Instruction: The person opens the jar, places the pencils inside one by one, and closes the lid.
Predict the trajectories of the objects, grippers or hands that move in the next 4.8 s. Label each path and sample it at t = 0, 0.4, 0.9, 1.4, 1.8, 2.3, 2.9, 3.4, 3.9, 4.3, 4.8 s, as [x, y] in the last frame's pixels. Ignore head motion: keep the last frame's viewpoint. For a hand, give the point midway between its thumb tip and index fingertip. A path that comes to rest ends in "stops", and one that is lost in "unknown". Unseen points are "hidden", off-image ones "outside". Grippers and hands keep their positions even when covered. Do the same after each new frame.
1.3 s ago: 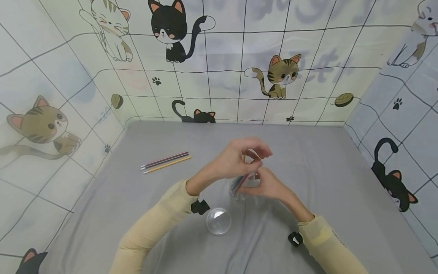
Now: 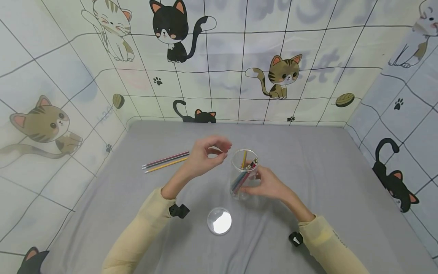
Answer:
left hand: [231, 151] [224, 153] [211, 154] [201, 153] [195, 154] [189, 155] [188, 156] [189, 156] stops

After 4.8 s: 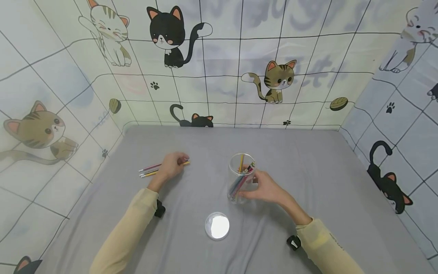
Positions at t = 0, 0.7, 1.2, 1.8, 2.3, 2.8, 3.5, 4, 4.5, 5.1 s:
yellow pencil: [166, 169] [173, 163] [191, 162] [215, 154] [244, 146] [264, 140] [277, 146] [266, 151] [263, 153] [259, 157]
left hand: [187, 163] [192, 157] [206, 153] [226, 146] [253, 141] [272, 137] [285, 142] [276, 146] [273, 148] [268, 151]

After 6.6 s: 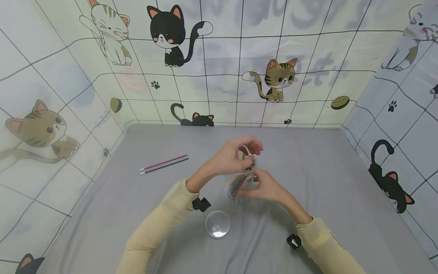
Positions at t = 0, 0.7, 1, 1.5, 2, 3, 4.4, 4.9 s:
left hand: [260, 155] [259, 158] [261, 162] [259, 162] [241, 153] [201, 151] [187, 159] [187, 159]

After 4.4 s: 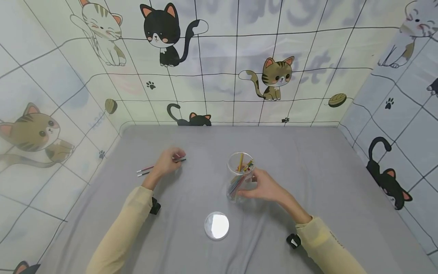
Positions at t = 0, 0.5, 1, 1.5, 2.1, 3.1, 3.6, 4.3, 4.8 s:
dark gray pencil: [162, 167] [162, 167] [163, 168] [192, 149] [218, 144] [240, 147] [242, 149] [237, 174] [237, 174]
left hand: [184, 160] [185, 160] [186, 163] [205, 145] [228, 132] [248, 137] [252, 137] [239, 140] [214, 146]

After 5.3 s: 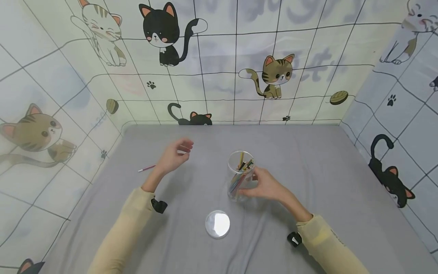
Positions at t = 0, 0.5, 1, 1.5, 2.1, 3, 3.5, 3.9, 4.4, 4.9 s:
red pencil: [151, 167] [151, 167] [151, 167] [163, 162] [163, 163] [205, 138] [223, 139] [230, 137] [233, 134] [238, 136]
left hand: [193, 149] [184, 153] [184, 153] [181, 156] [183, 159] [217, 135] [233, 133] [239, 131] [238, 122] [237, 119]

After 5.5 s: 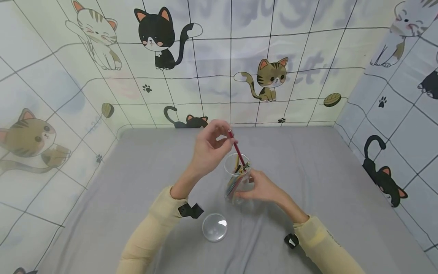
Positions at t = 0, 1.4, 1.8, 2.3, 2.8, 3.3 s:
red pencil: [239, 152] [238, 168] [238, 168] [239, 167] [245, 164] [243, 165]
clear plastic jar: [237, 178] [237, 178] [236, 177] [238, 175] [243, 171] [242, 171]
left hand: [235, 136] [238, 156] [223, 156] [218, 160] [221, 188] [224, 221]
right hand: [238, 186] [238, 184] [237, 184] [238, 181] [242, 176] [242, 176]

